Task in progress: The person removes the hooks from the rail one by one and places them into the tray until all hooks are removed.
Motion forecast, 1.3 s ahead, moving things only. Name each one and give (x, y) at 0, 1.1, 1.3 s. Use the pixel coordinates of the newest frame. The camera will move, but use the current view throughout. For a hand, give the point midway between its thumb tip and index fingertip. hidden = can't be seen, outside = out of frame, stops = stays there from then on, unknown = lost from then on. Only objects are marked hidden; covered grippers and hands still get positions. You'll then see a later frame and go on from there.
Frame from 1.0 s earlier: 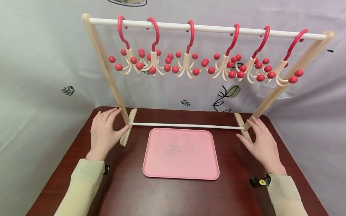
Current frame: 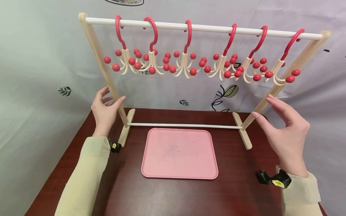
right hand: (263, 105) (290, 46) (289, 45)

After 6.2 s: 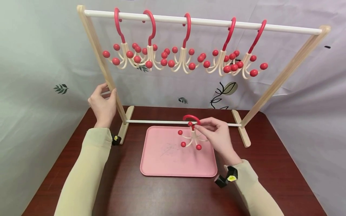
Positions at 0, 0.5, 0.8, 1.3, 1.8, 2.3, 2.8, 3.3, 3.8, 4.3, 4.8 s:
red and cream multi-prong hook: (193, 133) (173, 136) (164, 138) (159, 133) (159, 135) stops
right hand: (195, 125) (174, 129) (164, 131) (159, 128) (160, 130) (162, 128) (178, 132) (199, 135) (219, 130) (244, 112) (272, 73)

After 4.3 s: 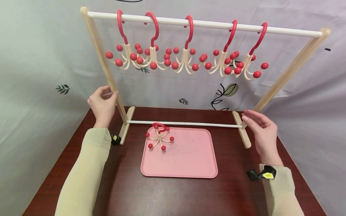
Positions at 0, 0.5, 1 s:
right hand: (245, 114) (273, 75) (263, 44)

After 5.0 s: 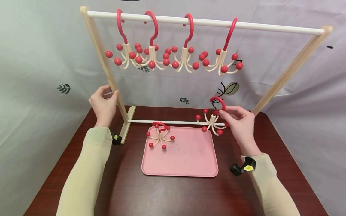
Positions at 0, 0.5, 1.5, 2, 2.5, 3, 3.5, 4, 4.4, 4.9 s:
red and cream multi-prong hook: (213, 118) (200, 128) (187, 136) (180, 135) stops
right hand: (221, 110) (205, 121) (191, 128) (185, 128) (183, 129) (184, 130) (196, 131) (209, 126) (225, 106) (250, 73)

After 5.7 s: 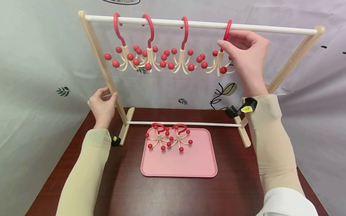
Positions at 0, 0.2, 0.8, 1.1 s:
right hand: (222, 34) (223, 34) (229, 34) (232, 32)

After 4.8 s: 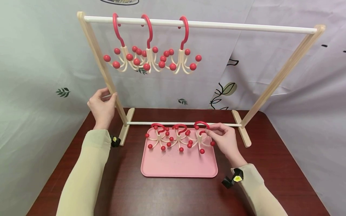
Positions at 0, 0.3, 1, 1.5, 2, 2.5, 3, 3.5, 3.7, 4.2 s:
right hand: (206, 129) (204, 130) (205, 131) (207, 132) (210, 133) (212, 127) (211, 114) (208, 100) (209, 93) (208, 60)

